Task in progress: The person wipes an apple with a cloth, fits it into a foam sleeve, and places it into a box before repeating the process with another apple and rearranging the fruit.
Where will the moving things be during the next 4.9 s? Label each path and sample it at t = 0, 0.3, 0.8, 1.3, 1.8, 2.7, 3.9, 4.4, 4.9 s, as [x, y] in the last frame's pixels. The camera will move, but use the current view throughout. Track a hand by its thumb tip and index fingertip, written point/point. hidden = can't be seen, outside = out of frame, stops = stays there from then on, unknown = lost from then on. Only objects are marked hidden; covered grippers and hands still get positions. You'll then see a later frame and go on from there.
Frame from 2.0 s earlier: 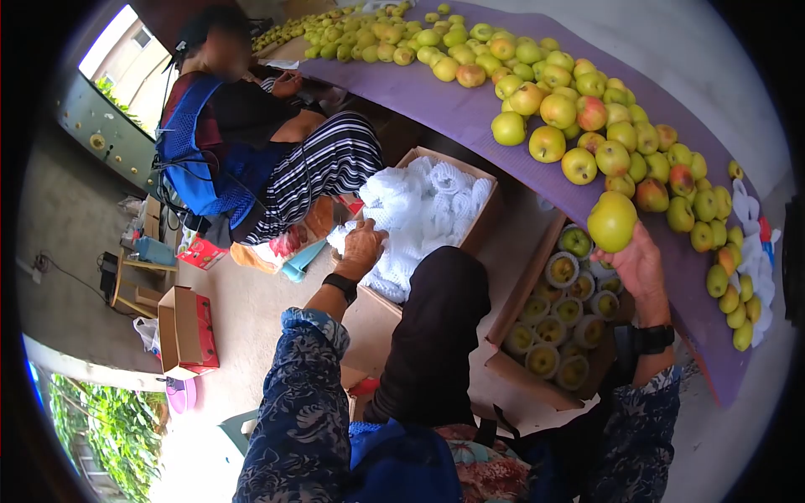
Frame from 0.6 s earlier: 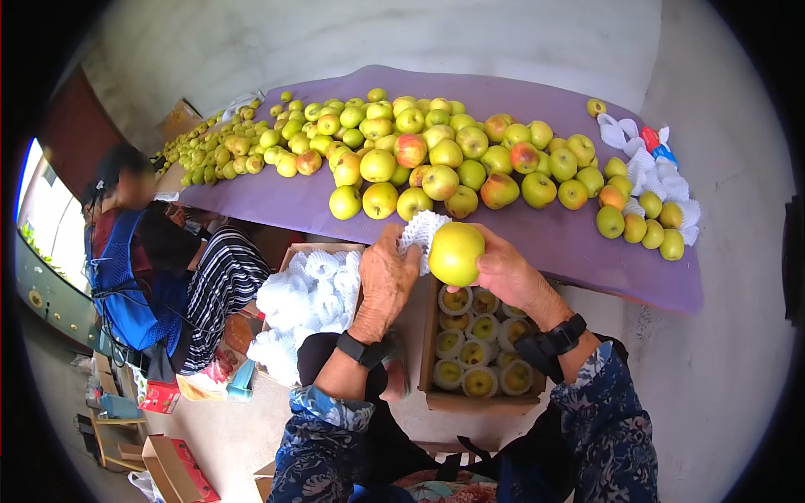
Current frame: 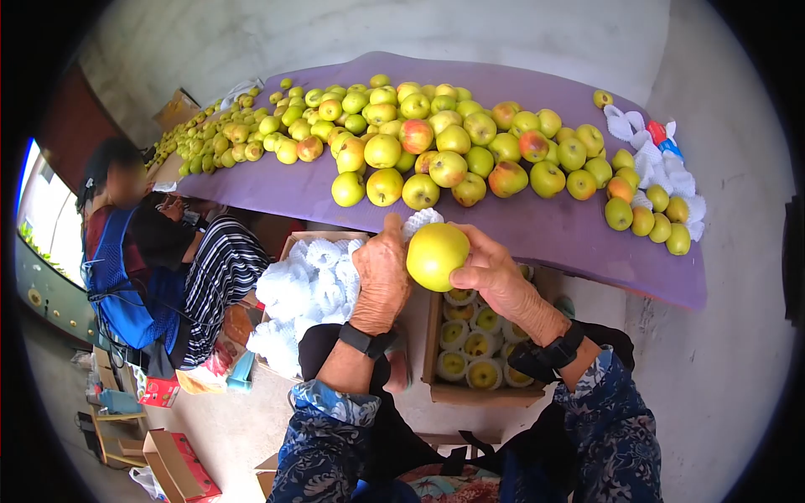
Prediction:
large yellow-green apple: [438, 257] [437, 249] [458, 237] [466, 248] [469, 262] [457, 251] [448, 240] [445, 236] [459, 240]
white foam net sleeve: [423, 225] [427, 220] [434, 228] [448, 232] [451, 247] [443, 243] [447, 242] [445, 238] [459, 243]
left hand: [415, 241]/[397, 233] [417, 241]/[404, 231] [424, 240]/[415, 242] [434, 243]/[428, 235] [468, 262]/[452, 229] [446, 254]/[438, 219] [442, 248]/[431, 216] [438, 242]/[432, 212] [424, 235]/[425, 235]
right hand: [453, 269]/[440, 232] [452, 256]/[436, 237] [455, 252]/[463, 229] [461, 269]/[473, 232] [467, 285]/[470, 238] [477, 235]/[471, 236] [482, 244]/[479, 226] [460, 249]/[471, 226] [470, 248]/[473, 216]

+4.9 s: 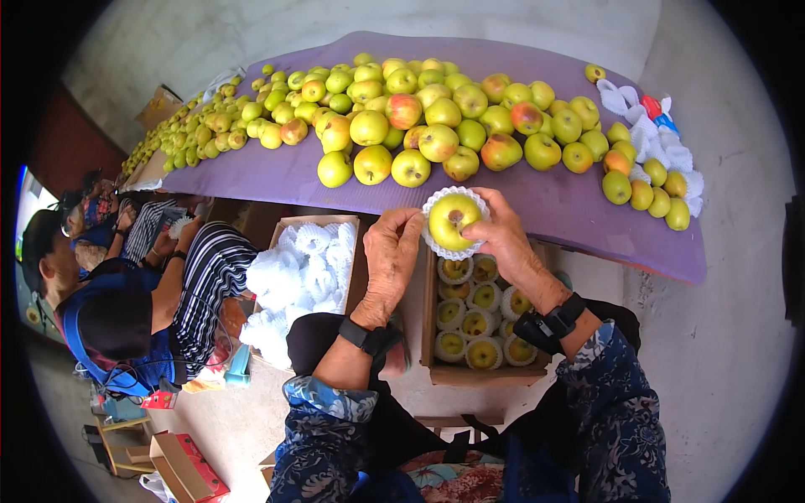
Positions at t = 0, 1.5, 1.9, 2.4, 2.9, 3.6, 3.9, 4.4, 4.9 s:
large yellow-green apple: [454, 221] [447, 232] [451, 241] [459, 255] [484, 346] [457, 299] [456, 300] [456, 300] [448, 303]
white foam net sleeve: [454, 224] [446, 233] [452, 242] [459, 257] [484, 348] [457, 301] [456, 302] [455, 301] [447, 305]
left hand: [417, 217]/[418, 216] [439, 222]/[439, 205] [443, 225]/[445, 215] [421, 201]/[428, 199] [420, 206]/[425, 207] [421, 204]/[425, 201] [429, 209]/[430, 203] [436, 216]/[435, 208] [392, 216]/[389, 204]
right hand: [466, 230]/[467, 195] [454, 248]/[450, 206] [455, 251]/[451, 217] [465, 262]/[463, 233] [484, 351]/[483, 331] [454, 298]/[470, 287] [455, 301]/[469, 286] [457, 300]/[469, 289] [451, 314]/[458, 288]

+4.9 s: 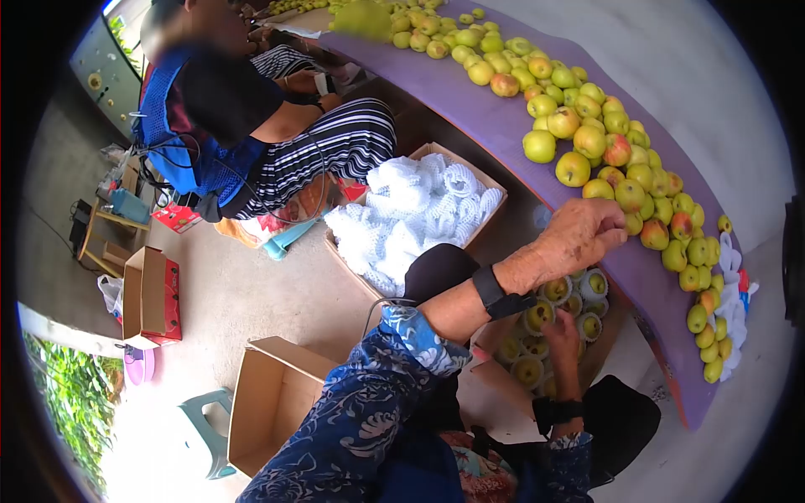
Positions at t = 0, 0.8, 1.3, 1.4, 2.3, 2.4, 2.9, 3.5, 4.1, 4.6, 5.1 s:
white foam net sleeve: hidden [341, 223] [339, 234] [335, 238] [512, 362] [513, 371] [540, 359] [533, 368] [530, 346] [546, 375] [577, 335]
left hand: [621, 239]/[617, 228] [379, 264]/[360, 235] [377, 255]/[368, 243] [371, 243]/[365, 232] [507, 347]/[516, 328] [511, 354]/[520, 338] [528, 370]/[533, 353] [524, 355]/[530, 335] [518, 329]/[515, 303] [524, 359]/[522, 345] [555, 338]/[559, 313]
right hand: [542, 327]/[556, 310] [519, 346]/[522, 335] [515, 348]/[519, 334] [516, 350]/[519, 334] [534, 342]/[540, 322] [543, 342]/[546, 321] [547, 366]/[533, 328] [531, 361]/[538, 335] [541, 376]/[561, 342] [561, 362]/[569, 352] [592, 306]/[602, 300]

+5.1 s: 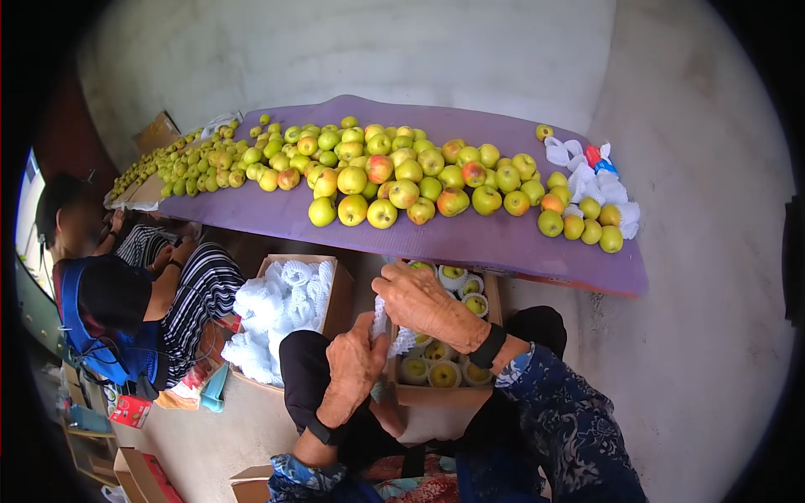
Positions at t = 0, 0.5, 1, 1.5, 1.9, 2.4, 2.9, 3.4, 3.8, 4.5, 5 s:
yellow-green apple with faint blush: [404, 194] [404, 194] [403, 193] [427, 192] [440, 275] [391, 328] [408, 328] [407, 319] [390, 318] [398, 323] [405, 330]
white foam net sleeve: [391, 327] [393, 320] [396, 324] [395, 322] [396, 323] [390, 327] [394, 331] [398, 325] [396, 330] [393, 344] [396, 341]
left hand: [382, 340]/[374, 322] [380, 308]/[372, 303] [384, 310]/[375, 306] [382, 309]/[373, 303] [381, 313]/[370, 308] [381, 319]/[370, 315] [384, 319]/[384, 325] [408, 326]/[392, 309] [376, 320]/[382, 304] [371, 339]/[381, 321] [374, 343]/[382, 328]
right hand: [388, 300]/[388, 291] [409, 242]/[414, 222] [406, 209]/[400, 178] [434, 187]/[436, 178] [448, 277]/[437, 260] [401, 341]/[393, 308] [411, 333]/[404, 315] [410, 318]/[402, 308] [414, 313]/[402, 301] [407, 327]/[394, 313] [418, 314]/[412, 311]

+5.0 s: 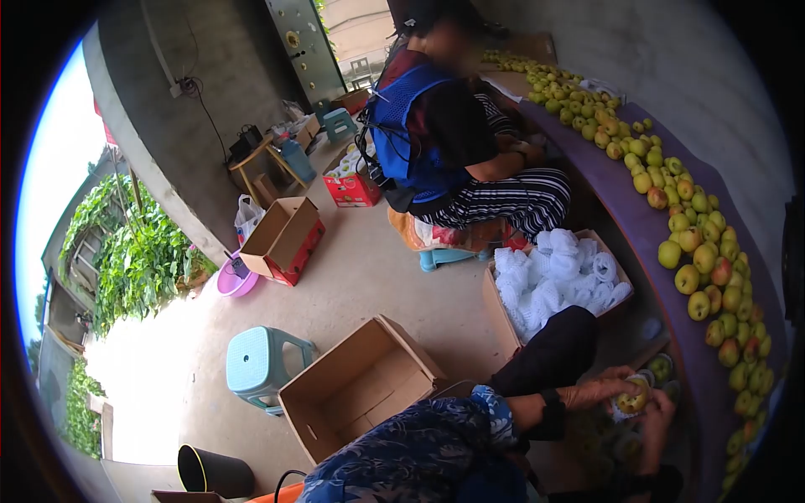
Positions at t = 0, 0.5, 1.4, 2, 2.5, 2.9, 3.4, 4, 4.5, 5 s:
yellow-green apple with faint blush: [631, 397] [625, 382] [638, 390] [646, 394] [683, 396] [622, 419] [593, 418] stops
white foam net sleeve: [628, 399] [626, 388] [638, 391] [645, 395] [682, 397] [621, 419] [592, 418] stops
left hand: [637, 388]/[639, 382] [631, 391]/[629, 370] [639, 368]/[634, 374] [650, 375]/[644, 368] [644, 363]/[641, 357] [603, 331]/[608, 336] [601, 327]/[609, 334] unknown
right hand: [649, 399]/[646, 391] [640, 403]/[643, 387] [638, 400]/[651, 376] [646, 402]/[659, 376] [685, 404]/[696, 389] [627, 422]/[633, 415] [598, 419]/[598, 417] stops

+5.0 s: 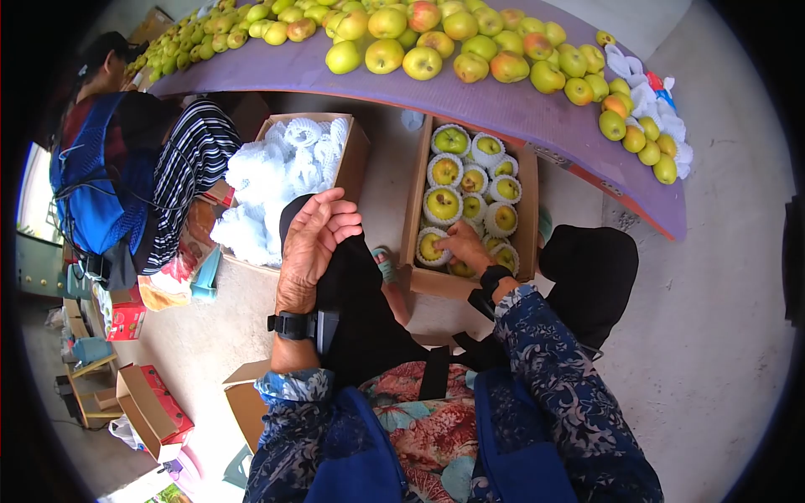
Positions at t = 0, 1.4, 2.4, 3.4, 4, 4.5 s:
white foam net sleeve: hidden hidden hidden hidden [241, 239] [258, 233]
right hand: [435, 244]/[449, 234] [449, 236]/[450, 229] [439, 226]/[436, 219] [435, 233]/[428, 226] [428, 236]/[424, 231] [427, 234]/[422, 228]

